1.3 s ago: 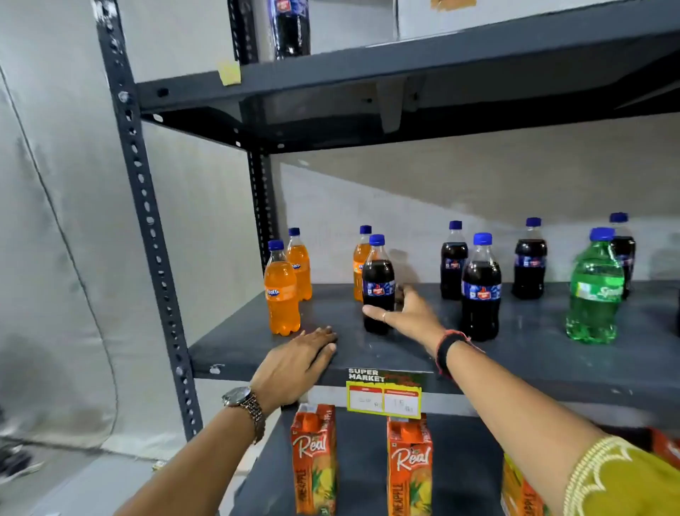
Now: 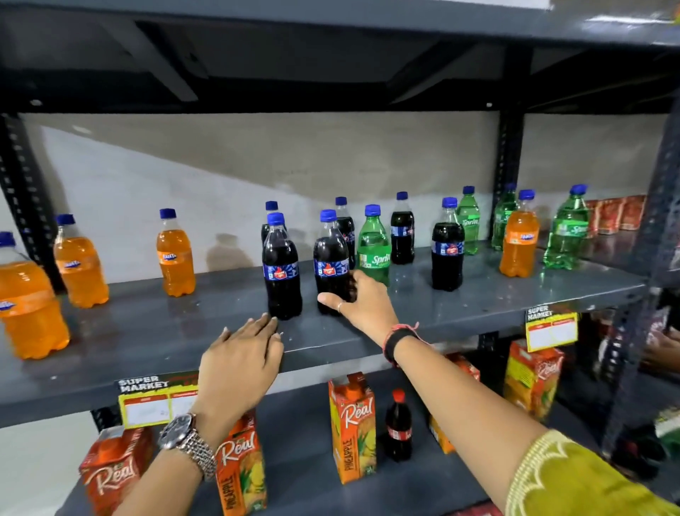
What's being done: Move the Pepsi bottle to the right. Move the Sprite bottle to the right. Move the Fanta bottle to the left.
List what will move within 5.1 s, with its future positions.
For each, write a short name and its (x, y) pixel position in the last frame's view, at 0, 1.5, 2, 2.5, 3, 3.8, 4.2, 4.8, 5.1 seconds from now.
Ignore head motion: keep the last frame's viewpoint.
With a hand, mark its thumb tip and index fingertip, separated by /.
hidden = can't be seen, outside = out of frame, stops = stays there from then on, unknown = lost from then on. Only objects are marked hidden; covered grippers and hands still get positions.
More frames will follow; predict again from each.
green Sprite bottle: (373, 248) (514, 245) (497, 244) stops
orange Fanta bottle: (520, 236) (520, 236) (520, 236) (521, 235) (566, 235) (231, 287) (148, 284) stops
left hand: (275, 337)/(272, 325) (439, 309)/(427, 309) (437, 311)/(424, 308) (443, 310)/(427, 306) (448, 310)/(426, 306) (90, 374)/(98, 365) (7, 341)/outside (28, 342)/(32, 314) (31, 342)/(32, 314)
right hand: (321, 298)/(338, 278) (499, 270)/(513, 253) (504, 275)/(507, 249) (511, 251)/(517, 239) (549, 256)/(556, 241) (205, 317)/(224, 296) (117, 308)/(148, 286) (141, 330)/(163, 295) (136, 329)/(159, 296)

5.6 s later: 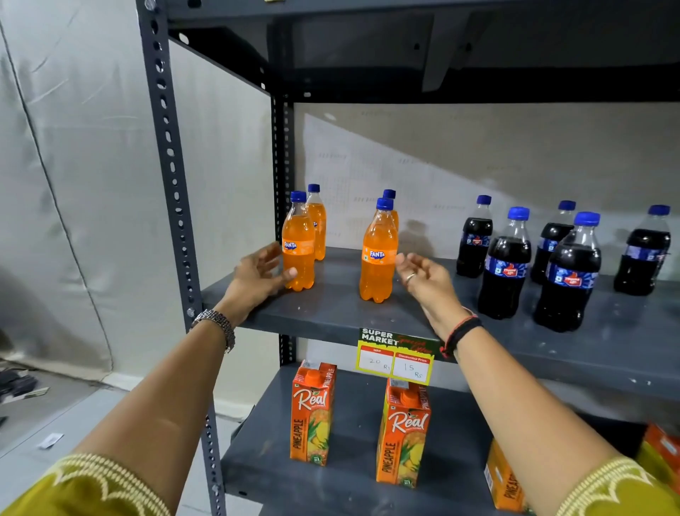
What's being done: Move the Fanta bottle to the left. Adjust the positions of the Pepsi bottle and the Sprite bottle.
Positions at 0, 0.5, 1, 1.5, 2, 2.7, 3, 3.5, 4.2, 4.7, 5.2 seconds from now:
dark cola bottle with blue cap: (569, 273) (569, 273) (563, 272) (620, 275) stops
left hand: (295, 267)/(281, 245) (380, 262)/(385, 257) (539, 296)/(479, 274) (521, 302)/(480, 278) (515, 299)/(485, 276) (512, 298)/(486, 278) (512, 300)/(482, 280) (507, 262)/(502, 259) outside outside outside
right hand: (399, 260)/(407, 257) (640, 278)/(624, 273) (554, 301)/(570, 278) (620, 312)/(621, 287) (617, 315)/(614, 291) (616, 315)/(613, 289) (609, 315)/(608, 292) outside outside outside outside

